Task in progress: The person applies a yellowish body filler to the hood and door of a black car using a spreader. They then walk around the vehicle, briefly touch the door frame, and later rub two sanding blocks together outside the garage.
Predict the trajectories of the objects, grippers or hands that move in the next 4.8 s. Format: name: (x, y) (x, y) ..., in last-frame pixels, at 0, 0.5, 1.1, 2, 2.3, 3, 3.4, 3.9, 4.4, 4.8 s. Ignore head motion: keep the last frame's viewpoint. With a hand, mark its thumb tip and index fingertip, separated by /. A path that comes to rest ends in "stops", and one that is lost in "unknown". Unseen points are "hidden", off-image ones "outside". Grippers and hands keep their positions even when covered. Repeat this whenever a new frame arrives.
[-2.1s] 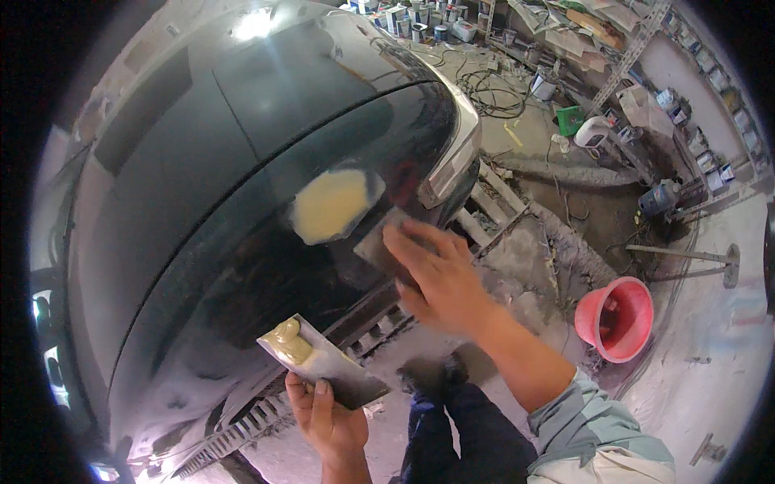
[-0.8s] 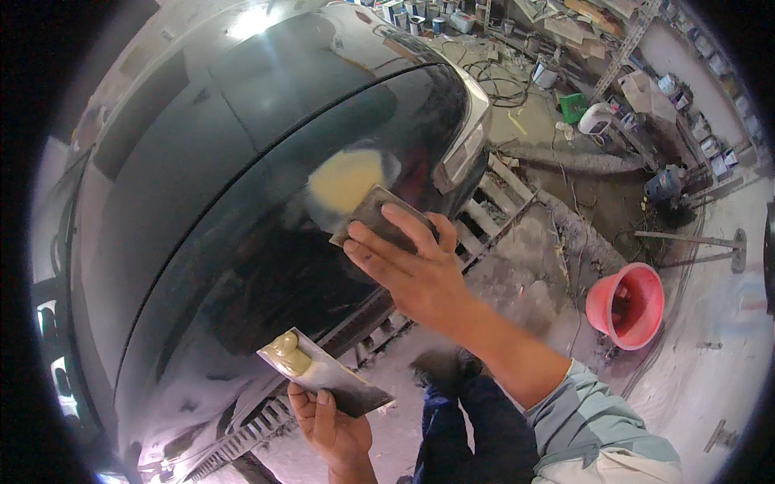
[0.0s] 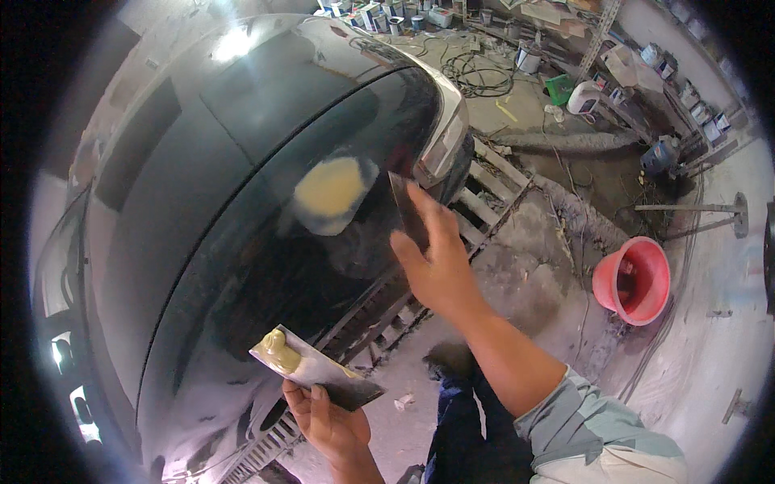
dark metal putty scraper with yellow filler: (316, 368) (302, 378) (339, 413) (361, 413) (392, 380) (533, 189) (539, 156) (551, 145) (547, 131) (548, 134)
thin grey metal spreader: (408, 212) (343, 271) (481, 388) (575, 343) (598, 310) (599, 187) (596, 187) (588, 159) (576, 149) (557, 130)
left hand: (318, 390)/(291, 364) (305, 399)/(281, 375) (334, 430)/(317, 411) (354, 432)/(346, 417) (388, 405)/(375, 385) (536, 208)/(520, 196) (546, 169)/(531, 165) (559, 154)/(548, 156) (557, 139)/(543, 139) (561, 143)/(541, 145)
right hand: (399, 245)/(412, 193) (342, 313)/(340, 261) (486, 403)/(469, 378) (574, 360)/(570, 340) (595, 325)/(590, 308) (596, 193)/(587, 185) (597, 190)/(589, 187) (590, 162)/(581, 161) (581, 152)/(570, 151) (563, 135)/(549, 134)

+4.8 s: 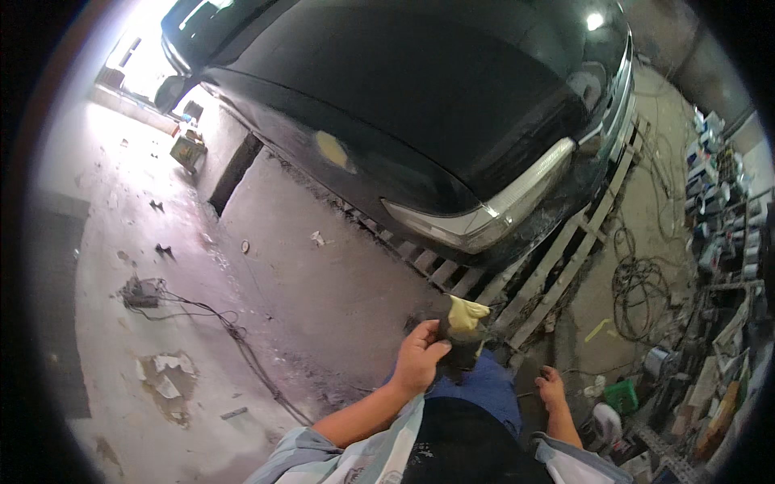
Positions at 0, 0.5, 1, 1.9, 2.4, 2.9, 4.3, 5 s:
dark metal putty scraper with yellow filler: (459, 333) (313, 327) (237, 330) (153, 265) (173, 247) (162, 248) (147, 187) (155, 155)
thin grey metal spreader: (544, 375) (463, 312) (225, 278) (177, 253) (140, 214) (149, 225) (161, 168) (159, 153)
left hand: (446, 343)/(447, 323) (304, 339)/(302, 315) (229, 337)/(232, 319) (155, 274)/(155, 263) (172, 261)/(169, 251) (160, 254)/(159, 243) (145, 190)/(145, 187) (155, 157)/(156, 154)
right hand: (536, 380)/(542, 367) (469, 319)/(480, 288) (219, 282)/(226, 240) (181, 250)/(170, 224) (149, 216)/(132, 196) (157, 224)/(144, 228) (163, 173)/(158, 168) (157, 149)/(160, 146)

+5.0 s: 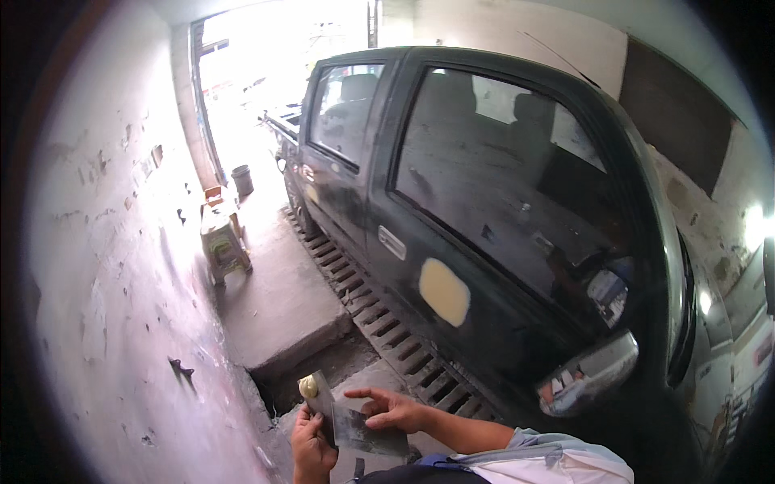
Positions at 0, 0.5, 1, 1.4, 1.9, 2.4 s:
dark metal putty scraper with yellow filler: (320, 405) (272, 352) (245, 306) (285, 281) (267, 239) (252, 207)
thin grey metal spreader: (368, 431) (301, 350) (303, 300) (286, 257) (271, 226) (258, 200)
left hand: (320, 413)/(318, 399) (265, 358)/(259, 348) (238, 310)/(239, 298) (277, 281)/(284, 273) (262, 239)/(266, 233) (247, 205)/(254, 204)
right hand: (370, 423)/(347, 392) (303, 358)/(289, 321) (301, 311)/(300, 290) (297, 264)/(303, 250) (369, 150)/(369, 131) (394, 119)/(405, 104)

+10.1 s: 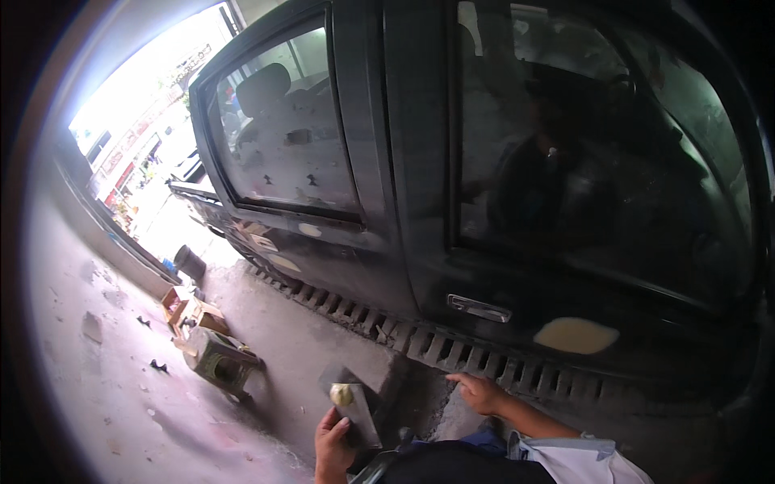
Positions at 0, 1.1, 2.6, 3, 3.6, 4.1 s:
dark metal putty scraper with yellow filler: (356, 415) (234, 322) (222, 312) (196, 342) (185, 314) (181, 293)
thin grey metal spreader: (346, 387) (236, 304) (221, 291) (192, 327) (182, 301) (177, 284)
left hand: (348, 421)/(349, 400) (227, 325)/(232, 312) (216, 313)/(221, 304) (191, 345)/(193, 337) (181, 316)/(182, 311) (178, 296)/(178, 292)
right hand: (459, 388)/(449, 376) (411, 100)/(456, 68) (306, 276)/(309, 261) (225, 322)/(222, 317) (219, 297)/(214, 295) (204, 277)/(202, 277)

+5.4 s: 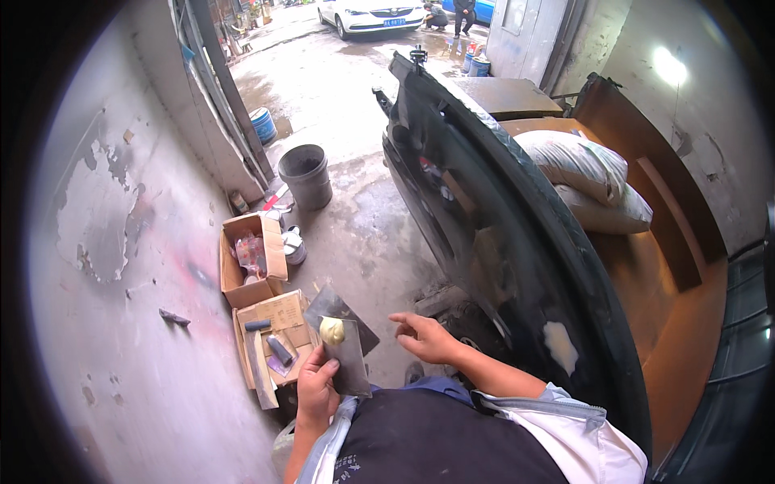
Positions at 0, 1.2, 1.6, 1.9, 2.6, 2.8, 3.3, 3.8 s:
dark metal putty scraper with yellow filler: (344, 355) (314, 175) (304, 144) (301, 128) (296, 78) (299, 75) (307, 77) (304, 89)
thin grey metal spreader: (339, 315) (373, 188) (354, 159) (349, 142) (310, 100) (307, 104) (317, 97) (315, 86)
left hand: (336, 363)/(337, 337) (305, 176)/(309, 167) (296, 146)/(296, 139) (295, 130)/(295, 124) (291, 90)/(290, 77) (292, 86)/(294, 74) (299, 85)/(306, 75) (304, 87)/(315, 81)
right hand: (403, 338)/(392, 318) (380, 187)/(392, 176) (360, 159)/(369, 148) (353, 141)/(365, 130) (311, 97)/(327, 90) (310, 101)/(326, 92) (321, 98)/(332, 85) (321, 85)/(331, 72)

